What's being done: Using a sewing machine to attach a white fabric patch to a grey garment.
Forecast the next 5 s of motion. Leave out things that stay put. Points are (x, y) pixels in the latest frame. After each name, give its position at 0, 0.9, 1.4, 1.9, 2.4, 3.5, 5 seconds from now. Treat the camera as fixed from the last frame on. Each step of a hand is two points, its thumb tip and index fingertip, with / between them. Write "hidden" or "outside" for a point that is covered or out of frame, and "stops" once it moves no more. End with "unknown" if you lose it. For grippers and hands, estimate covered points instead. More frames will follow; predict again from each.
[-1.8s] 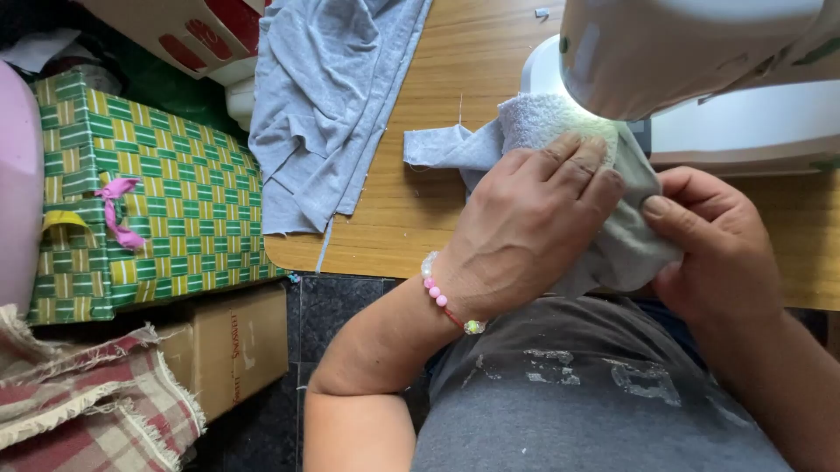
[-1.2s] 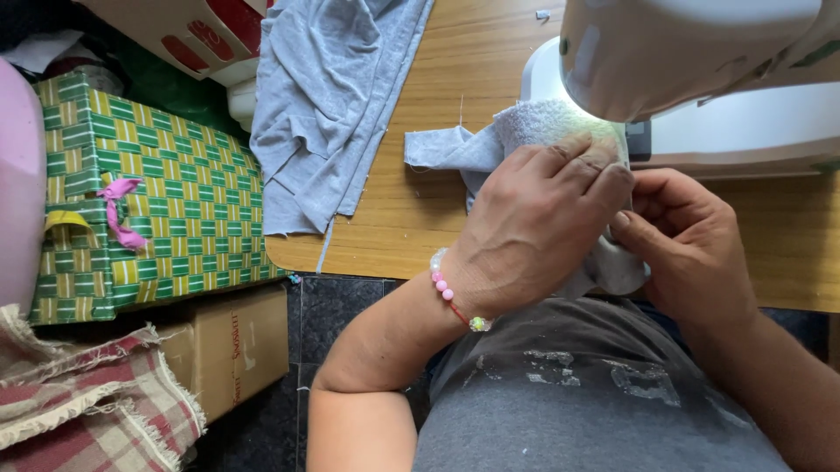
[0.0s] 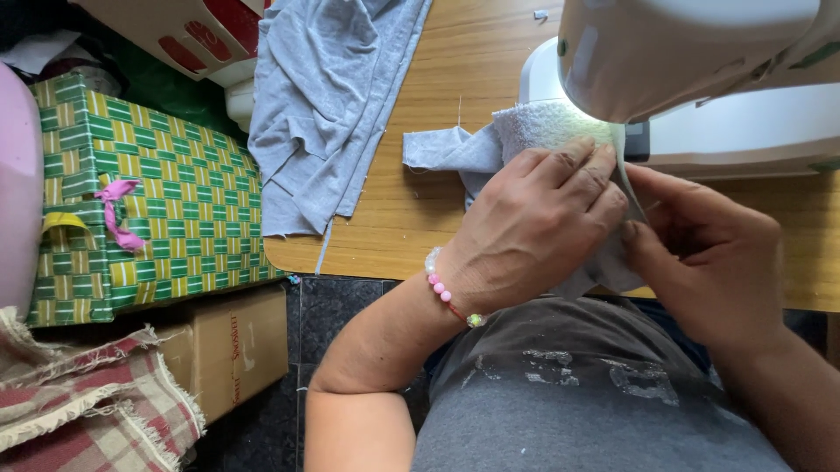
white terry fabric patch: (545, 131) (542, 130) (542, 130) (542, 132) (544, 133) (579, 201) (580, 203)
grey garment piece: (478, 155) (475, 156) (477, 155) (478, 156) (477, 155) (546, 258) (549, 260)
left hand: (612, 200)/(611, 188) (613, 181)/(619, 170) (614, 177)/(614, 182) (620, 186)/(615, 185) (614, 193)/(614, 199) (583, 233)/(611, 134) (563, 235)/(599, 141)
right hand: (624, 226)/(628, 169) (631, 224)/(630, 156) (653, 220)/(640, 161) (660, 215)/(642, 148) (620, 230)/(617, 153) (612, 243)/(608, 166) (613, 245)/(607, 161)

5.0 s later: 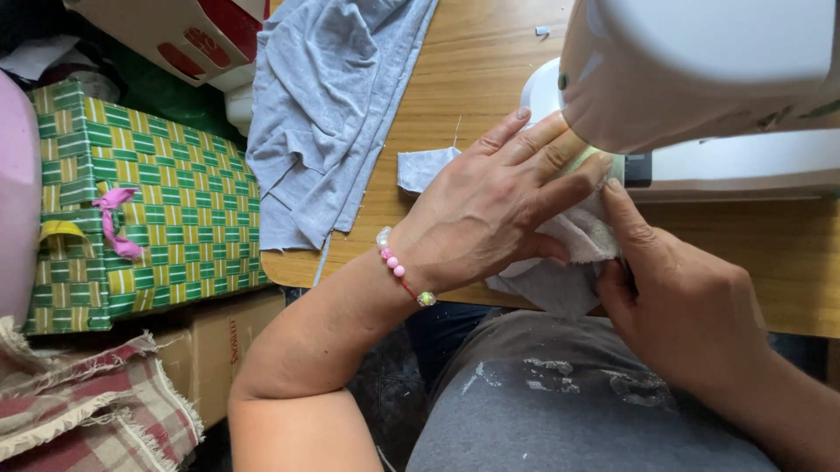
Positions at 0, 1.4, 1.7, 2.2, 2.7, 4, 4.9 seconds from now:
white terry fabric patch: (584, 226) (576, 208) (579, 206) (583, 205) (584, 201) (583, 191) (556, 174)
grey garment piece: (551, 282) (543, 278) (544, 279) (545, 281) (545, 280) (545, 270) (467, 182)
left hand: (566, 257)/(604, 165) (572, 205)/(597, 126) (563, 226)/(605, 120) (555, 248)/(593, 121) (560, 244)/(588, 112) (565, 234)/(558, 127) (599, 248)/(588, 261)
right hand: (617, 267)/(612, 184) (620, 261)/(613, 180) (617, 265)/(615, 182) (621, 263)/(616, 181) (624, 257)/(619, 176) (617, 241)/(618, 160) (615, 242)/(631, 200)

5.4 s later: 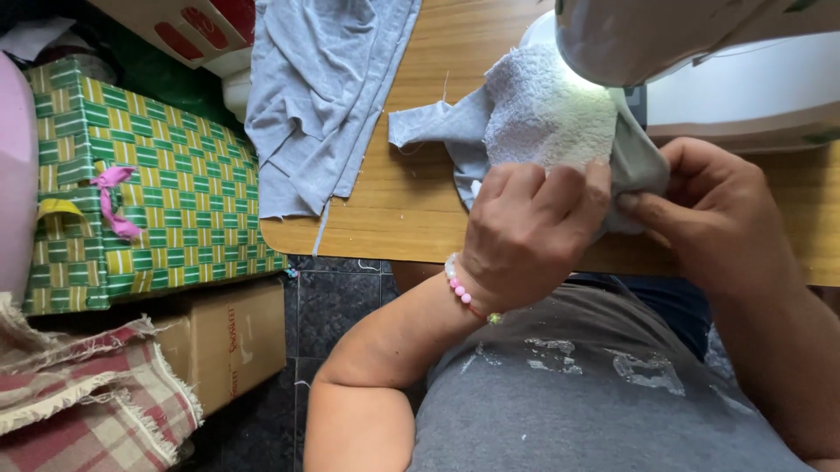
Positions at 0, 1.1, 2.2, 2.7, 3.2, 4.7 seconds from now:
left hand: (591, 181)/(604, 166) (586, 188)/(604, 165) (592, 196)/(606, 172) (592, 197)/(599, 187) (593, 204)/(627, 171) (605, 211)/(612, 208)
right hand: (621, 202)/(644, 191) (615, 182)/(602, 169) (620, 196)/(621, 159) (617, 198)/(604, 172) (610, 209)/(608, 225) (610, 164)/(591, 140)

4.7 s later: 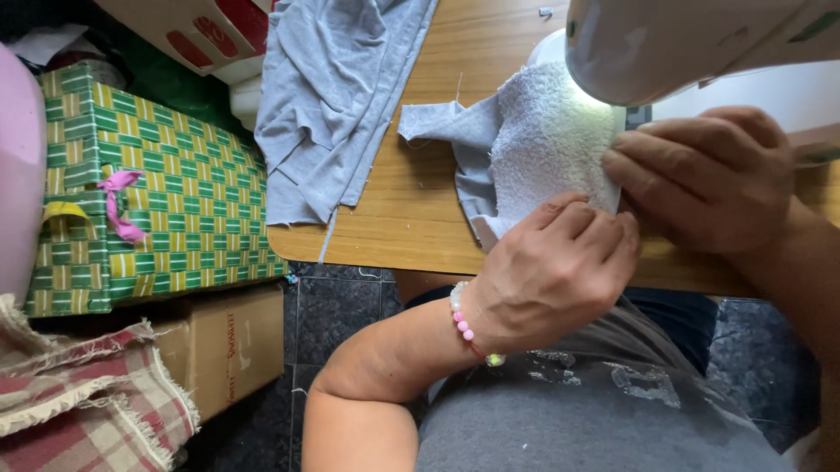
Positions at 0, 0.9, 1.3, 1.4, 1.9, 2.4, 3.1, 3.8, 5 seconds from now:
white terry fabric patch: (556, 151) (586, 197) (590, 195) (589, 192) (591, 192) (587, 178) (587, 184) (589, 183) (585, 209)
grey garment piece: (474, 142) (477, 117) (471, 119) (470, 117) (467, 118) (451, 113) (442, 120) (441, 121) (456, 124)
left hand: (620, 228)/(626, 225) (602, 224)/(617, 139) (592, 226)/(622, 142) (588, 223)/(622, 145) (589, 212)/(623, 148) (589, 200)/(603, 117) (589, 208)/(610, 119) (595, 197)/(605, 126) (615, 185)/(642, 119)
right hand: (624, 182)/(605, 158) (650, 172)/(624, 168) (644, 173)/(622, 168) (645, 174)/(624, 170) (644, 174)/(624, 171) (644, 193)/(621, 178) (651, 178)/(633, 181) (638, 177)/(624, 184) (654, 169)/(637, 176)

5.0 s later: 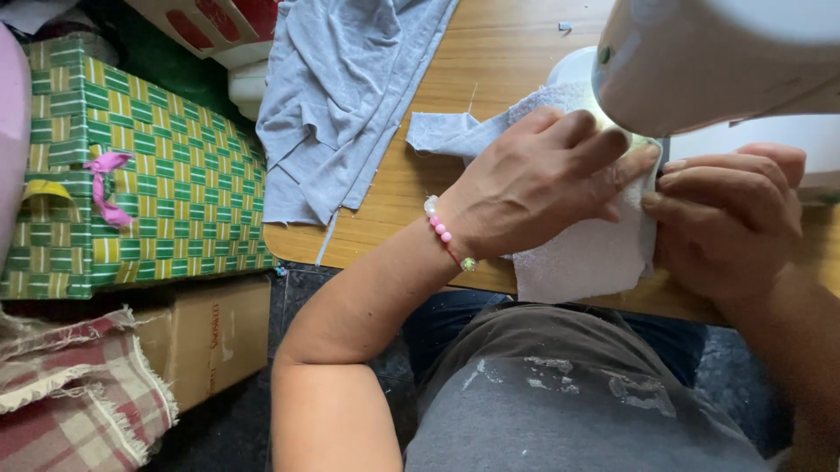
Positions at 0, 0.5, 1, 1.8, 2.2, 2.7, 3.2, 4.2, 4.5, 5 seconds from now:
white terry fabric patch: (591, 233) (590, 233) (593, 233) (588, 228) (590, 227) (597, 215) (580, 197) stops
grey garment piece: (466, 138) (464, 137) (463, 134) (456, 134) (457, 131) (455, 131) (493, 220) stops
left hand: (621, 211)/(656, 150) (620, 206)/(627, 158) (619, 221)/(632, 153) (598, 209)/(640, 159) (598, 217)/(624, 148) (597, 228)/(633, 150) (582, 70)/(602, 60) (600, 161)/(600, 126) (595, 188)/(608, 119) (601, 192)/(604, 120)
right hand: (663, 201)/(645, 205) (665, 206)/(642, 206) (657, 217)/(635, 210) (652, 219)/(633, 214) (654, 213)/(629, 222) (655, 211)/(636, 218) (641, 206)/(631, 223) (650, 207)/(629, 216) (647, 207)/(632, 220) (650, 198)/(631, 211)

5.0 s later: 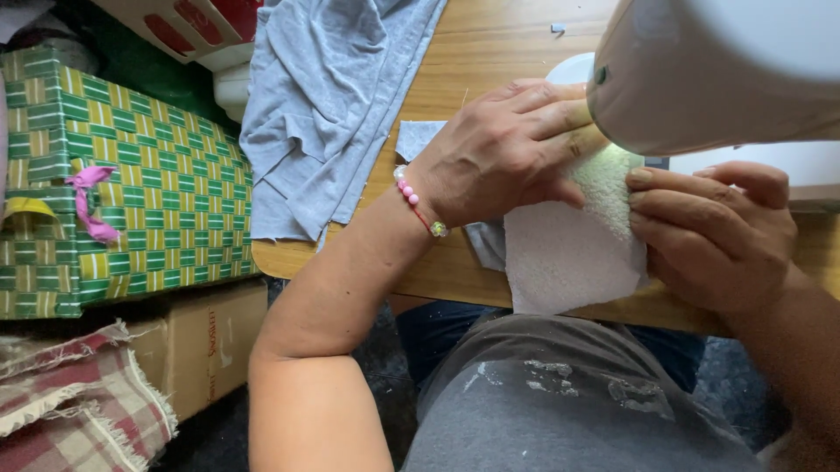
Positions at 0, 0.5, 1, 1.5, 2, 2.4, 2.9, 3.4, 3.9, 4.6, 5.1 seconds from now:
white terry fabric patch: (575, 219) (576, 218) (577, 216) (577, 215) (576, 213) (578, 215) (567, 151) (571, 180) (571, 184) (574, 210) (571, 221)
grey garment piece: (487, 241) (487, 240) (486, 240) (486, 240) (488, 241) (490, 246) (473, 154) (479, 160) (478, 161) (481, 170) (481, 181)
left hand: (598, 210)/(601, 133) (597, 215)/(605, 124) (599, 211)/(601, 112) (601, 205)/(600, 110) (612, 210)/(602, 99) (614, 206)/(603, 94) (608, 293)/(624, 199) (602, 283)/(629, 247) (593, 277)/(617, 257) (601, 328)/(621, 299) (603, 347)/(624, 315)
right hand: (650, 215)/(630, 228) (652, 215)/(630, 219) (658, 224)/(629, 210) (671, 210)/(635, 200) (666, 207)/(629, 195) (653, 202)/(632, 193) (642, 229)/(667, 213) (624, 253)/(625, 243) (612, 287)/(621, 260) (608, 303)/(622, 299) (605, 340)/(591, 309)

